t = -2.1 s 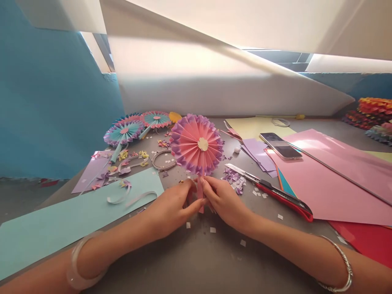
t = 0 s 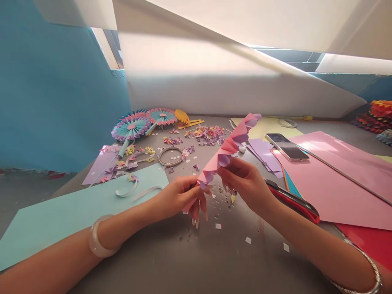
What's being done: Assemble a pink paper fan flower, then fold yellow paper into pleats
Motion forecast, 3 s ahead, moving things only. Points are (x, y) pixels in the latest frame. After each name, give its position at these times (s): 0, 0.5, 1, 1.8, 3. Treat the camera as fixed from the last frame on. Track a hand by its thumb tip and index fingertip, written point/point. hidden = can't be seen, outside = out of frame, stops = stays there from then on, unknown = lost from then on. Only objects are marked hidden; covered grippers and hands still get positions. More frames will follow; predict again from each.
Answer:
left hand: (213, 187)/(207, 200) (211, 184)/(205, 199) (210, 187)/(199, 201) (203, 187)/(194, 194) (202, 196)/(194, 208)
right hand: (216, 168)/(218, 175) (216, 167)/(218, 174) (215, 165)/(218, 173) (218, 168)/(224, 175) (215, 176)/(219, 184)

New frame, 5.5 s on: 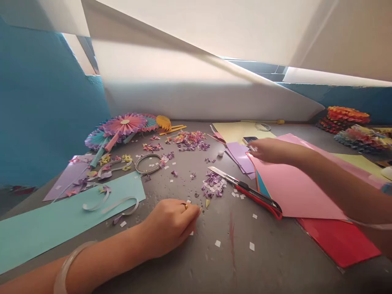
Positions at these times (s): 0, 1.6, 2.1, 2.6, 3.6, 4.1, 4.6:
red and black utility knife: (251, 194) (251, 194) (262, 198) (214, 155) (199, 162) stops
stack of colored paper strips, pink on top: (294, 189) (294, 189) (306, 185) (300, 179) (296, 195) (300, 193) (304, 164)
left hand: (194, 213)/(192, 222) (196, 214)/(202, 217) (246, 195)/(266, 189) (201, 153)/(206, 154) unknown

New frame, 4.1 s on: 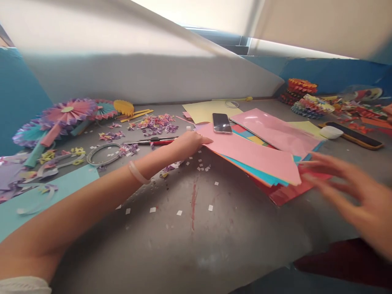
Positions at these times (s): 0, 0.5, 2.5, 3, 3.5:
stack of colored paper strips, pink on top: (252, 157) (254, 130) (253, 171) stops
clear plastic pack of paper, pink on top: (276, 131) (276, 131) hidden hidden (189, 178)
left hand: (199, 143)/(211, 144) (210, 137)/(213, 142) (182, 139)/(195, 123) unknown
right hand: (315, 179)/(312, 160) (326, 176)/(341, 160) unknown

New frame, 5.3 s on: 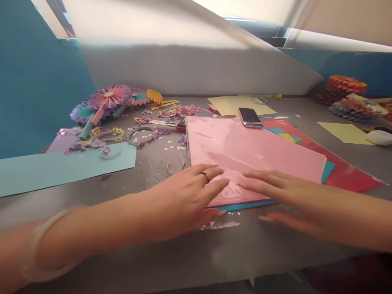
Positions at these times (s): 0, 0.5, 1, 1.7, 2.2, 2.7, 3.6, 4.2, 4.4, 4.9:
clear plastic pack of paper, pink on top: (230, 155) (235, 160) (233, 159) (222, 158) (220, 156) (221, 156) (226, 155) (226, 155) (226, 155) (222, 154)
left hand: (212, 201)/(219, 184) (224, 204)/(213, 203) (204, 171)/(197, 182) (198, 162)/(191, 169) (201, 191)/(199, 196) (191, 177)/(186, 186) (209, 188)/(218, 185) (205, 185)/(219, 180) (207, 179)/(225, 178) (209, 180)/(224, 178)

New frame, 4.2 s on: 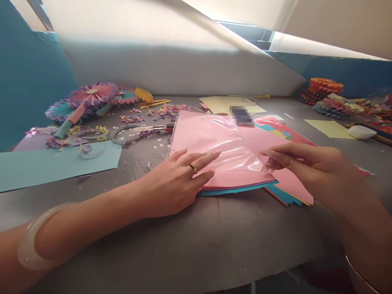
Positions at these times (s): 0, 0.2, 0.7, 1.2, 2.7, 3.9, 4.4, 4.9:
clear plastic pack of paper, pink on top: (216, 148) (216, 147) (211, 147) (210, 146) (209, 142) (212, 138) stops
left hand: (195, 182)/(210, 175) (197, 174)/(216, 173) (198, 174)/(215, 173) (199, 183)/(213, 175) (204, 186)/(218, 166) (186, 161)/(211, 157) (185, 163)/(211, 159) (198, 168)/(214, 161)
right hand: (269, 153)/(263, 159) (271, 159)/(264, 160) (250, 193)/(236, 185) (245, 185)/(231, 177) (248, 163)/(232, 162) (242, 174)/(231, 161) (243, 175)/(234, 171) (245, 176)/(234, 171)

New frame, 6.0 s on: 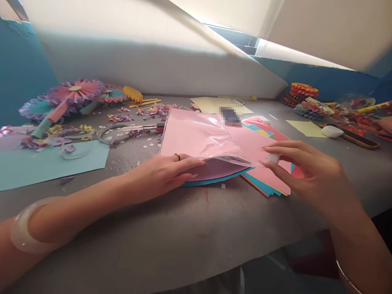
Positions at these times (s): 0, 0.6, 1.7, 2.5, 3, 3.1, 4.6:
small white cap: (274, 158) (236, 146) hidden hidden hidden hidden hidden
left hand: (190, 175)/(204, 165) (188, 177)/(206, 167) (190, 184)/(204, 177) (190, 181)/(203, 176) (187, 165)/(210, 156) (183, 161)/(207, 155) (196, 186)/(210, 180)
right hand: (267, 164)/(265, 155) (236, 153)/(229, 121) (216, 111)/(214, 107) (261, 121)/(261, 116) (231, 186)/(210, 178) (230, 175)/(216, 166) (201, 109)/(201, 105)

